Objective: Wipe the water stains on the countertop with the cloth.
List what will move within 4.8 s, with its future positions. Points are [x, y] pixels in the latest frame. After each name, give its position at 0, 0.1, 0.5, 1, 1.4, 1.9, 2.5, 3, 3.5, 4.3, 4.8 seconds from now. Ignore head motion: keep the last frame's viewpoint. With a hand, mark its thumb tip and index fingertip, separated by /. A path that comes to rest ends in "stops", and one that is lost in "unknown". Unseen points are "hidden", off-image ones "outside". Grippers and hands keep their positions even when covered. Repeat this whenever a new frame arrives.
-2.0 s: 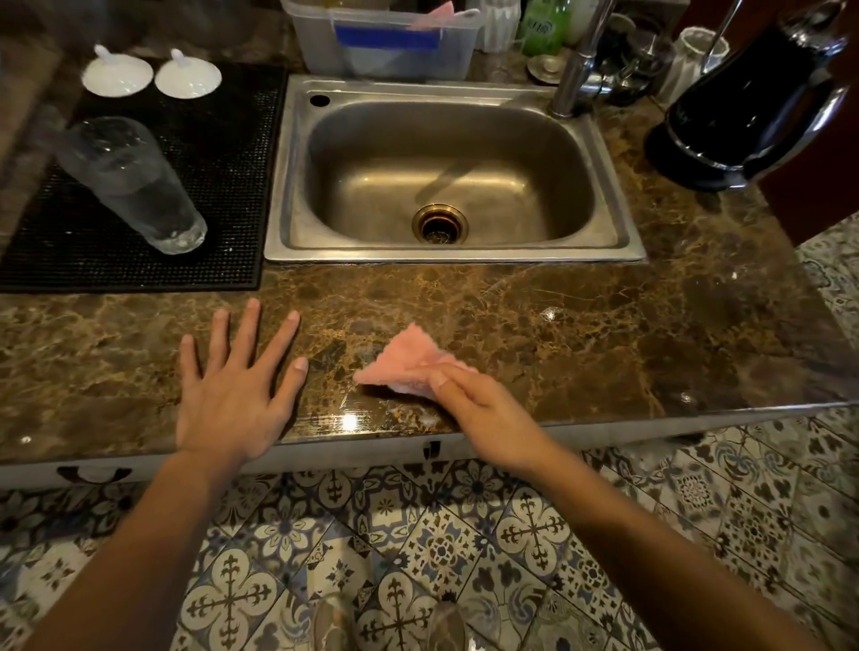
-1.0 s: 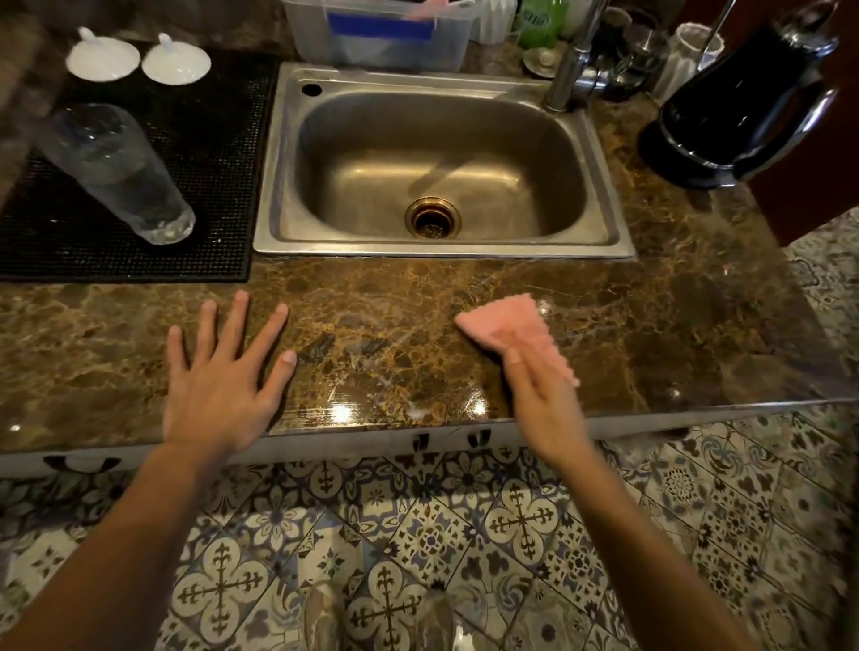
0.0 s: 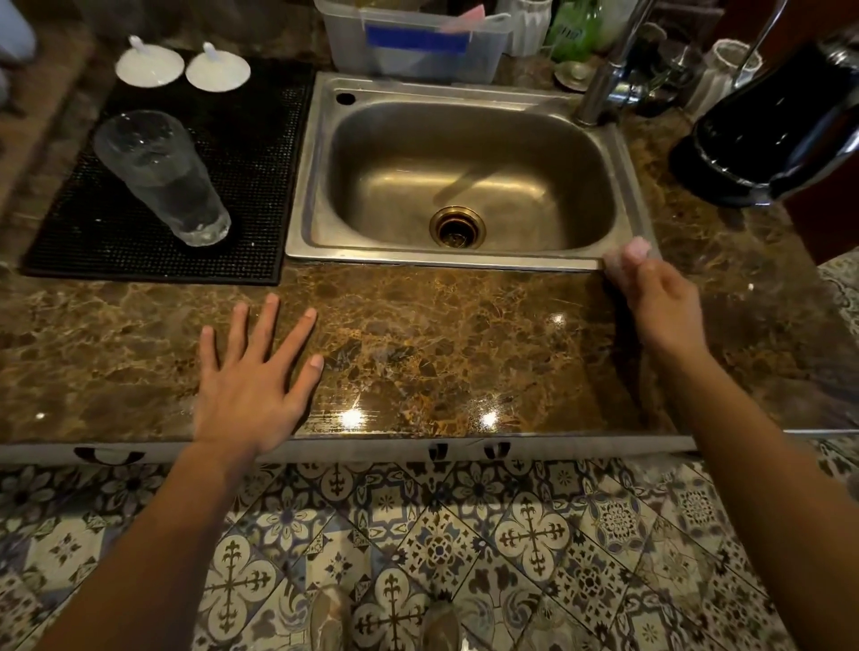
pink cleaning cloth: [628, 260] [605, 261] [488, 265] [358, 338] [491, 276] [400, 349] [392, 410] [432, 380] [413, 437] [401, 421] [529, 266]
left hand: [314, 358]/[306, 309] [313, 358]/[305, 310] [313, 358]/[305, 309] [312, 356]/[304, 306] [312, 355]/[303, 305] [310, 355]/[303, 304] [301, 354]/[302, 314] [367, 345]/[402, 339] [359, 432]/[372, 411] [378, 410]/[380, 384] [262, 347]/[256, 303]
right hand: [639, 251]/[613, 265] [611, 256]/[596, 260] [491, 272]/[481, 275] [378, 344]/[355, 353] [518, 251]/[486, 262] [393, 382]/[376, 356] [429, 378]/[389, 370] [500, 359]/[447, 339] [459, 442]/[448, 413] [396, 418]/[387, 410] [532, 281]/[526, 275]

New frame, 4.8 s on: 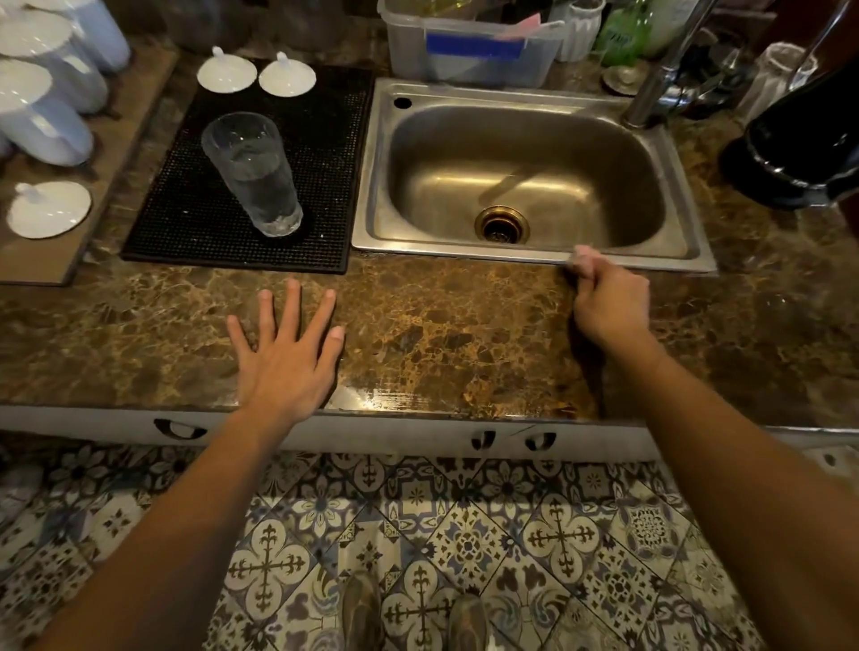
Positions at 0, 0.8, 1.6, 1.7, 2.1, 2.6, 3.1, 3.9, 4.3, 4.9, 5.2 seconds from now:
pink cleaning cloth: [584, 260] [484, 365] [417, 282] [394, 310] [380, 469] [626, 275] [441, 335] [548, 457] outside outside outside
left hand: [336, 328]/[328, 289] [335, 328]/[327, 288] [325, 330]/[325, 291] [324, 331]/[323, 291] [322, 332]/[324, 294] [323, 332]/[323, 294] [324, 333]/[325, 299] [486, 391]/[547, 418] outside outside outside
right hand: [587, 274]/[580, 269] [504, 339]/[478, 326] [400, 303]/[392, 278] [382, 338]/[367, 307] [400, 428]/[358, 431] [648, 252]/[626, 255] [420, 358]/[414, 331] [607, 443]/[566, 392] outside outside outside

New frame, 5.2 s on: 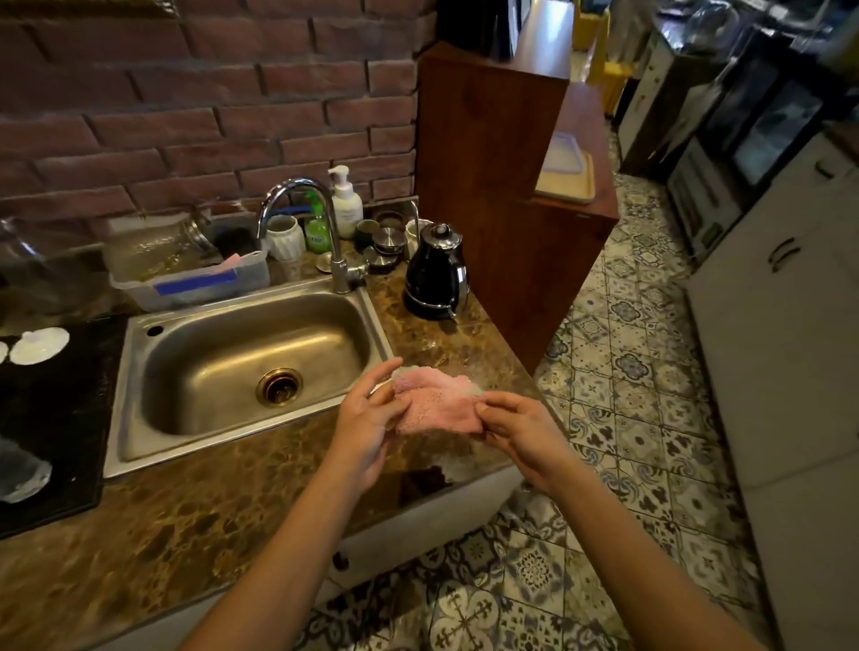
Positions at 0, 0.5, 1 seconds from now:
pink cleaning cloth: [438, 401] [471, 393] [490, 411]
left hand: [409, 400]/[406, 362] [446, 412]/[447, 372] [469, 425]/[462, 397]
right hand: [478, 412]/[467, 402] [503, 395]/[494, 380] [525, 409]/[510, 400]

